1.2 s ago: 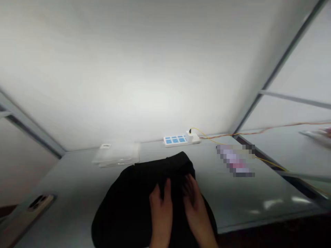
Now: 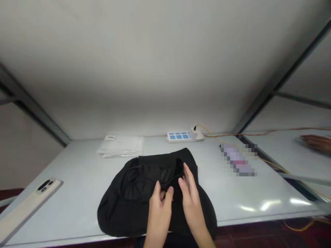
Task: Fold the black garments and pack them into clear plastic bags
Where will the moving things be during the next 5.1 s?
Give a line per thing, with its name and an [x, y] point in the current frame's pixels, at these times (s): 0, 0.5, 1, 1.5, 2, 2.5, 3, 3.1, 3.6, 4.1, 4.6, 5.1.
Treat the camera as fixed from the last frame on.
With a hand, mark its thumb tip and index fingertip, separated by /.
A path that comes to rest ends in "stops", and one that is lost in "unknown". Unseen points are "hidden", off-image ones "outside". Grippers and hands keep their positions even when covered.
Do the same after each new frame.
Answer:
black garment: [158, 179] [144, 184] [141, 183] [162, 175] [166, 180] [164, 180] [141, 169] [132, 172] [135, 193] [140, 202] [142, 204] [140, 213]
clear plastic bag with label: [122, 145] [122, 145] [122, 145] [122, 145] [122, 145] [122, 145] [122, 145] [122, 145] [120, 146] [129, 149] [144, 166] [142, 168]
left hand: [168, 186]/[165, 180] [134, 189]/[129, 189] [127, 184]/[124, 182] [167, 187]/[164, 172] [176, 201]/[174, 182] [172, 204]/[172, 185] [136, 182]/[135, 159] [122, 185]/[125, 162] [122, 216]/[143, 186] [122, 210]/[144, 190] [141, 207]/[157, 198] [127, 222]/[145, 209]
right hand: [180, 179]/[184, 164] [154, 193]/[154, 172] [150, 197]/[145, 180] [161, 192]/[164, 172] [174, 179]/[178, 166] [164, 174]/[166, 170] [139, 168]/[145, 168] [131, 168]/[136, 170] [125, 147]/[126, 148] [150, 148]/[143, 148] [152, 173]/[151, 167] [156, 177]/[156, 178]

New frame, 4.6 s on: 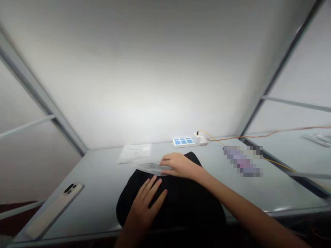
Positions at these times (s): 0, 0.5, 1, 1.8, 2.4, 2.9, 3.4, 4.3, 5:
black garment: [155, 198] [154, 207] [166, 185] [157, 167] [160, 174] [163, 173] [165, 172] [163, 163] [167, 161]
clear plastic bag with label: [154, 167] [152, 170] [155, 164] [170, 161] [166, 159] [161, 165] [162, 162] [167, 164] [165, 162]
left hand: [155, 201]/[168, 192] [143, 214]/[158, 203] [164, 192]/[172, 190] [148, 173]/[154, 160] [150, 171]/[156, 161] [153, 175]/[156, 166] [157, 175]/[167, 165] [158, 169]/[158, 162] [174, 165]/[171, 157]
right hand: [162, 174]/[161, 169] [165, 178]/[165, 179] [164, 169]/[160, 169] [171, 169]/[166, 169] [171, 170]/[166, 170] [172, 167]/[169, 167] [175, 167]/[169, 166] [178, 167]/[171, 161] [179, 174]/[169, 168]

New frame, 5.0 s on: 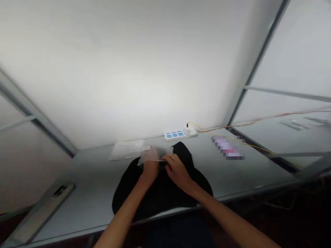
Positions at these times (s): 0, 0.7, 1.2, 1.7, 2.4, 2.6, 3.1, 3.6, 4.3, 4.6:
black garment: [159, 154] [158, 155] [156, 154] [158, 154] [171, 148] [183, 150] [200, 149] [206, 147] [209, 149] [209, 149]
black garment: [165, 187] [165, 187] [165, 187] [165, 187] [165, 187] [165, 187] [165, 187] [165, 187] [158, 177] [161, 184]
clear plastic bag with label: [156, 154] [158, 159] [158, 157] [160, 156] [172, 150] [183, 152] [203, 154] [208, 149] [212, 150] [212, 150]
left hand: [165, 157]/[162, 150] [153, 163]/[156, 162] [144, 164]/[151, 161] [147, 162]/[148, 163] [150, 167]/[156, 159] [150, 168]/[155, 161] [150, 168]/[155, 161] [159, 191]/[159, 170] [132, 204]/[140, 194] [116, 207]/[124, 200]
right hand: [169, 165]/[160, 160] [170, 168]/[159, 161] [165, 164]/[161, 162] [164, 166]/[158, 165] [177, 152]/[171, 143] [191, 156]/[187, 145] [194, 148]/[196, 136] [195, 149]/[193, 142] [198, 207]/[190, 186] [203, 196]/[194, 189]

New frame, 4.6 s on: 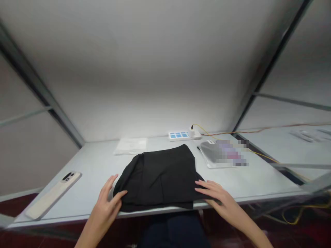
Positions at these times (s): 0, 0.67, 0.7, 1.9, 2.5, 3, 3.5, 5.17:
black garment: [164, 178] [163, 173] [162, 170] [161, 152] [158, 154] [154, 149] [144, 151] [157, 150]
left hand: [118, 198]/[126, 192] [125, 168]/[126, 167] [126, 166]/[127, 166] [157, 167]/[154, 156] [176, 169]/[169, 154] [166, 170]/[164, 153] [126, 171]/[113, 169] [173, 176]/[182, 167]
right hand: [204, 198]/[195, 191] [197, 158]/[194, 158] [195, 155]/[194, 156] [184, 172]/[179, 154] [195, 163]/[185, 152] [180, 155]/[171, 149] [163, 163]/[158, 150] [160, 160]/[162, 157]

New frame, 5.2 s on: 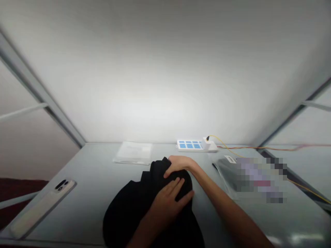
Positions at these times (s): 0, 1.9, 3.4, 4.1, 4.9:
black garment: [163, 178] [146, 206] [170, 182] [162, 168] [161, 165]
clear plastic bag with label: [134, 152] [148, 171] [166, 154] [168, 153] [170, 157]
left hand: [179, 202]/[193, 193] [141, 241]/[149, 229] [161, 178]/[169, 177] [151, 167]/[155, 157] [152, 167]/[153, 164]
right hand: [165, 179]/[168, 174] [157, 178]/[153, 179] [177, 172]/[171, 158] [179, 169]/[171, 161] [178, 169]/[173, 157]

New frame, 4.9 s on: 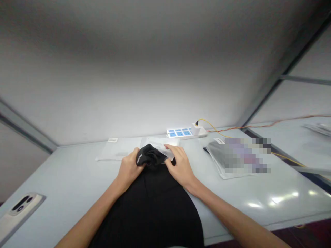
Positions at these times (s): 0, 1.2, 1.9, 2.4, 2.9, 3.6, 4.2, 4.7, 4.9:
black garment: [151, 156] [158, 159] [159, 159] [157, 158] [159, 159] [160, 157] [157, 160] [157, 156] [157, 155]
clear plastic bag with label: [159, 146] [160, 150] [159, 149] [158, 150] [159, 151] [159, 148] [158, 153] stops
left hand: [141, 160]/[142, 156] [147, 155]/[154, 147] [149, 158]/[153, 149] [146, 159]/[152, 153] [154, 167]/[156, 154] [149, 157]/[156, 144] [145, 158]/[154, 146] [142, 157]/[152, 145] [140, 155]/[151, 144]
right hand: [170, 158]/[163, 146] [168, 165]/[160, 160] [173, 162]/[163, 154] [164, 164]/[161, 148] [168, 163]/[163, 149] [170, 161]/[161, 141] [166, 163]/[157, 144] [175, 157]/[163, 144] [176, 157]/[165, 145]

